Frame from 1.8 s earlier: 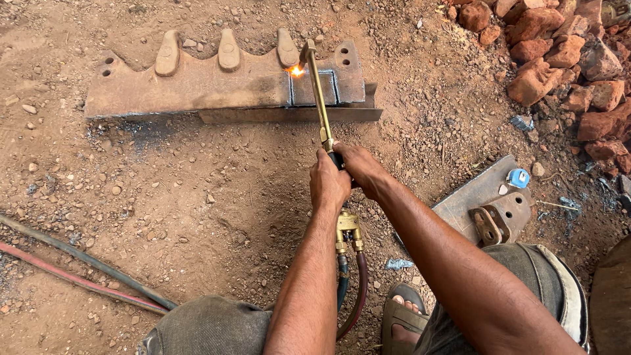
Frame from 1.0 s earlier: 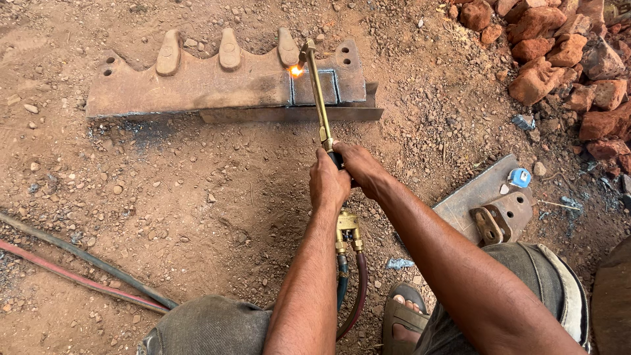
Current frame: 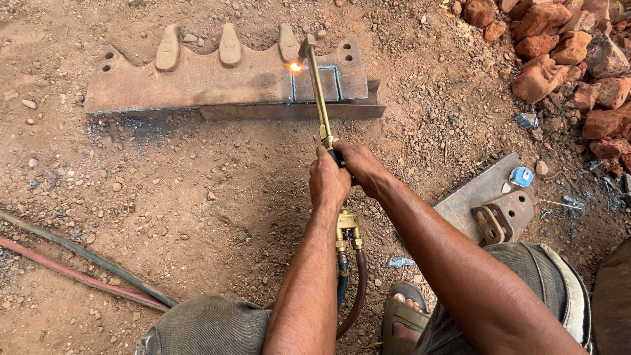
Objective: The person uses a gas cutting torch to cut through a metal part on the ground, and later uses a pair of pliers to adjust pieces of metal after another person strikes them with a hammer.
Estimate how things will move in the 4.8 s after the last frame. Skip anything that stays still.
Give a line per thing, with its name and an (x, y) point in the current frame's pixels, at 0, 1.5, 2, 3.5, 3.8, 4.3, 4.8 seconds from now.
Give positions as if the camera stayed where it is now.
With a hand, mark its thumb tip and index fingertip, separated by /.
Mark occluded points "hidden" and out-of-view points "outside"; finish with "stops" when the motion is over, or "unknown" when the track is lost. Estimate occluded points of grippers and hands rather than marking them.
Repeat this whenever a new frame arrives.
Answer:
brass gas cutting torch: (327, 140) (323, 139) (322, 139) (321, 141) (320, 142) (318, 138) (354, 85)
left hand: (342, 171)/(322, 150) (338, 170)/(316, 148) (337, 169)/(313, 146) (333, 168)/(310, 147) (333, 166)/(310, 150) (330, 167)/(311, 149) (355, 118)/(342, 94)
right hand: (340, 142)/(331, 161) (337, 141)/(328, 162) (335, 141)/(326, 161) (333, 143)/(323, 158) (333, 144)/(320, 156) (328, 142)/(318, 155) (351, 90)/(340, 101)

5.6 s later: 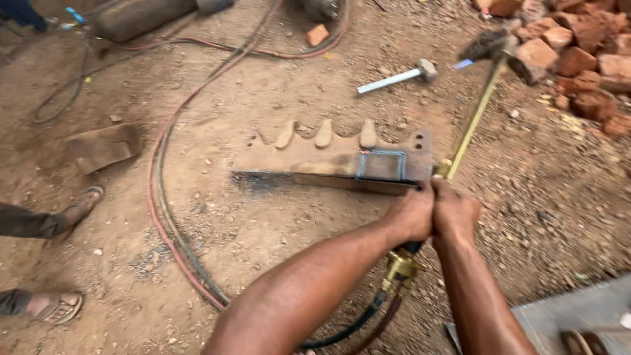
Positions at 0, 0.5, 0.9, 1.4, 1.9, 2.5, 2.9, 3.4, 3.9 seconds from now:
brass gas cutting torch: (441, 177) (439, 192) (456, 200) (459, 207) (471, 203) (467, 215) (484, 216) (475, 216) (472, 217)
left hand: (434, 221)/(425, 192) (429, 226)/(428, 193) (464, 237)/(447, 209) (470, 232)/(468, 216) (467, 245)/(467, 213) (451, 260)/(440, 196) (351, 175)/(348, 154) (287, 167)/(279, 154) (289, 164)/(284, 151)
right hand: (437, 181)/(431, 198) (438, 198)/(433, 218) (453, 203)/(446, 220) (404, 144)/(405, 151) (475, 211)/(478, 233) (446, 220)/(448, 243) (460, 222)/(464, 238) (454, 221)/(454, 240) (455, 221)/(455, 241)

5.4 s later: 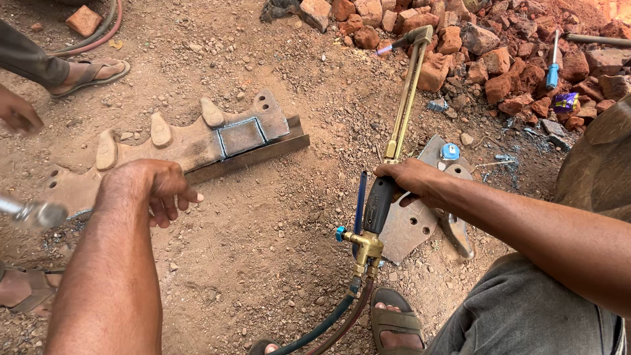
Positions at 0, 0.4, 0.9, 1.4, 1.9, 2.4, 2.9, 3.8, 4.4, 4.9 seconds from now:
brass gas cutting torch: (389, 163) (392, 165) (394, 167) (395, 169) (392, 173) (394, 179) (395, 181) (397, 187) stops
left hand: (198, 198)/(184, 210) (194, 194)/(188, 196) (196, 193)/(190, 197) (202, 195)/(185, 204) (199, 201)/(189, 210) (195, 209)/(178, 223) stops
right hand: (378, 169)/(381, 186) (380, 172)/(384, 190) (380, 175)/(384, 193) (381, 177)/(386, 195) (380, 180)/(383, 199) (381, 186)/(386, 205) (382, 188)/(387, 206) (384, 194)/(388, 213) stops

